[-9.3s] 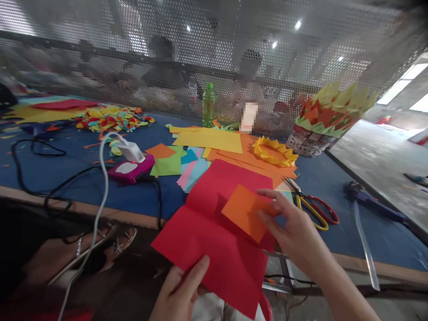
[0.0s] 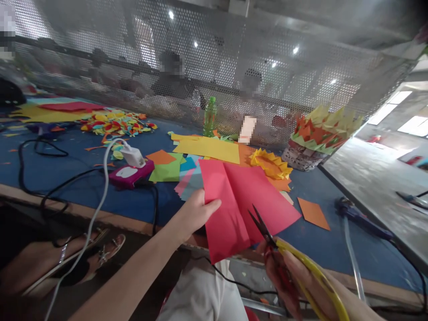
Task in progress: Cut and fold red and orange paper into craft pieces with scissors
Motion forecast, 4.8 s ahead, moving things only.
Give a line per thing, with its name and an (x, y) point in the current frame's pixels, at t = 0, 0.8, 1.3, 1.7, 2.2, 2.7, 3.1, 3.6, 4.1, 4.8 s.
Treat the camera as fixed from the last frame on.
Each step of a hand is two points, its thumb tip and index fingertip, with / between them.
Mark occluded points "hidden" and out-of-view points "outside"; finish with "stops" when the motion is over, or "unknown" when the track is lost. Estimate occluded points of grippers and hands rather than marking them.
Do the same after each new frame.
red paper sheet: (242, 205) (238, 204) (236, 209) (238, 211) (237, 213) (235, 216) (234, 219) (231, 222) (235, 221) (241, 217)
scissors with yellow and red handles: (282, 253) (270, 238) (273, 240) (275, 242) (273, 244) (272, 244) (269, 254) (268, 253) (276, 254) (280, 256)
left hand: (227, 201)/(224, 202) (231, 199)/(234, 194) (233, 203)/(234, 202) (234, 205)/(235, 203) (235, 207)/(237, 202) (233, 211)/(232, 211) (211, 192)/(214, 188) (216, 194)/(222, 184) (224, 192)/(227, 176) (231, 196)/(236, 187)
right hand: (276, 255)/(261, 268) (265, 228)/(267, 262) (262, 237)/(264, 256) (263, 240)/(263, 253) (264, 239)/(261, 252) (257, 238)/(259, 256) (252, 252)/(257, 262) (267, 265)/(260, 268) (275, 275)/(255, 251) (270, 269)/(274, 270)

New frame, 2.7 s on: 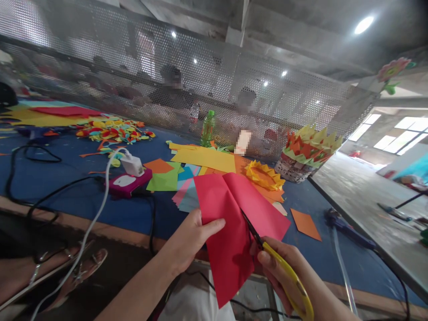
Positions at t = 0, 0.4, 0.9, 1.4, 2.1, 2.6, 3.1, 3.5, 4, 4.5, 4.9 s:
red paper sheet: (234, 226) (234, 230) (231, 233) (235, 232) (241, 227) (241, 232) (243, 231) (242, 232) stops
scissors with yellow and red handles: (270, 254) (267, 264) (267, 263) (274, 263) (278, 266) (279, 266) stops
left hand: (233, 221)/(231, 221) (211, 203)/(214, 198) (216, 205)/(222, 195) (224, 203)/(227, 187) (231, 206)/(236, 198) (234, 207)/(237, 199) (235, 208)/(240, 200) (237, 211)/(243, 200) (241, 212)/(246, 202) (243, 213)/(247, 205) (242, 213)/(246, 206)
right hand: (256, 248)/(257, 267) (251, 262)/(255, 274) (267, 274)/(259, 279) (274, 284)/(253, 262) (270, 278)/(273, 281) (270, 278)/(268, 277) (274, 282)/(270, 278) (285, 293)/(266, 276) (283, 286)/(266, 275) (279, 290)/(272, 279) (280, 294)/(269, 278)

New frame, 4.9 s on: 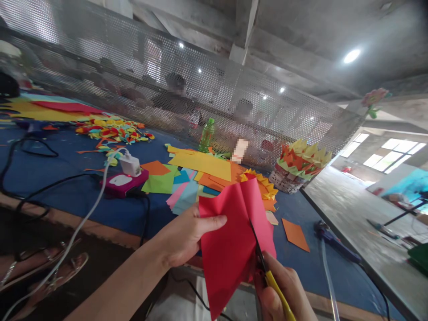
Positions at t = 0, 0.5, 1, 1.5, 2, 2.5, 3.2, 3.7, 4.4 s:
red paper sheet: (234, 238) (233, 235) (236, 233) (234, 234) (231, 233) (230, 233) (222, 228) stops
scissors with yellow and red handles: (268, 275) (268, 275) (269, 270) (269, 268) (266, 268) (265, 267) (261, 256) (258, 252) (259, 249)
left hand: (234, 218)/(239, 211) (236, 221)/(237, 216) (243, 223)/(243, 223) (240, 223)/(241, 225) (235, 210)/(234, 204) (234, 212)/(230, 205) (229, 206)/(225, 200) (226, 206)/(227, 202) (230, 211)/(229, 204)
right hand: (266, 297)/(257, 285) (273, 312)/(247, 278) (271, 295)/(248, 270) (268, 290)/(253, 278) (257, 287)/(253, 280) (264, 294)/(252, 277) (261, 279)/(247, 264) (254, 275)/(232, 229) (252, 264)/(243, 257)

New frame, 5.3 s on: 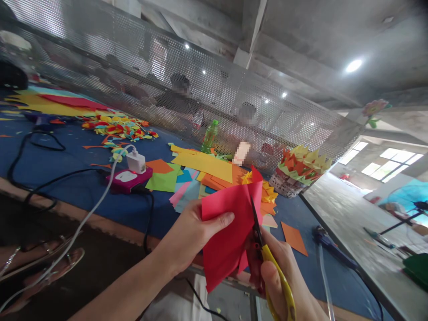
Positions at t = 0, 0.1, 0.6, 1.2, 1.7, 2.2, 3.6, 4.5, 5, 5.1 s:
red paper sheet: (229, 228) (229, 228) (229, 230) (229, 232) (228, 234) (228, 237) (232, 255) (234, 266) (220, 260) (214, 254)
wide red paper piece: hidden hidden hidden hidden hidden hidden hidden hidden (276, 225) (262, 247)
scissors with yellow and red handles: (265, 249) (265, 249) (265, 249) (266, 249) (268, 250) (268, 250) (274, 252) (276, 250) (273, 234) (278, 226)
left hand: (239, 212)/(238, 209) (239, 212)/(238, 212) (240, 215)/(237, 214) (241, 217)/(236, 216) (240, 216)/(235, 215) (239, 216)/(234, 211) (248, 225)/(250, 216) (249, 233)/(255, 216) (227, 218)/(226, 210) (220, 212)/(219, 206)
right hand: (265, 273)/(248, 257) (263, 270)/(249, 256) (264, 270)/(246, 255) (263, 263)/(249, 255) (269, 269)/(249, 252) (261, 270)/(254, 258) (279, 285)/(258, 257) (282, 278)/(249, 241) (256, 227)/(262, 241) (261, 219)/(270, 232)

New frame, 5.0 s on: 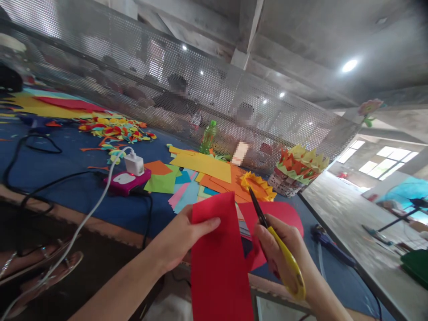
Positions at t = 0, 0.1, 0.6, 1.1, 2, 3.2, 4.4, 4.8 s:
red paper sheet: (219, 260) (213, 255) (234, 290) (240, 289) (209, 176) (256, 236) (236, 228) (221, 242)
wide red paper piece: (274, 225) (261, 246) (274, 255) (271, 250) (180, 148) (232, 194) (230, 179) (230, 192)
scissors with yellow and red handles: (272, 234) (277, 226) (269, 223) (288, 227) (266, 238) hidden (274, 250) (278, 246)
left hand: (226, 219)/(225, 211) (219, 213)/(218, 207) (242, 279)/(245, 269) (241, 258)/(240, 242) (183, 173)/(189, 153) (233, 208)/(231, 201) (225, 204)/(227, 198) (213, 211)/(213, 211)
right hand: (255, 227)/(262, 241) (260, 219)/(269, 232) (259, 212)/(264, 225) (279, 214)/(280, 219) (267, 238)/(264, 232) (281, 255)/(276, 244) (279, 253)/(274, 241) (283, 249)/(278, 239)

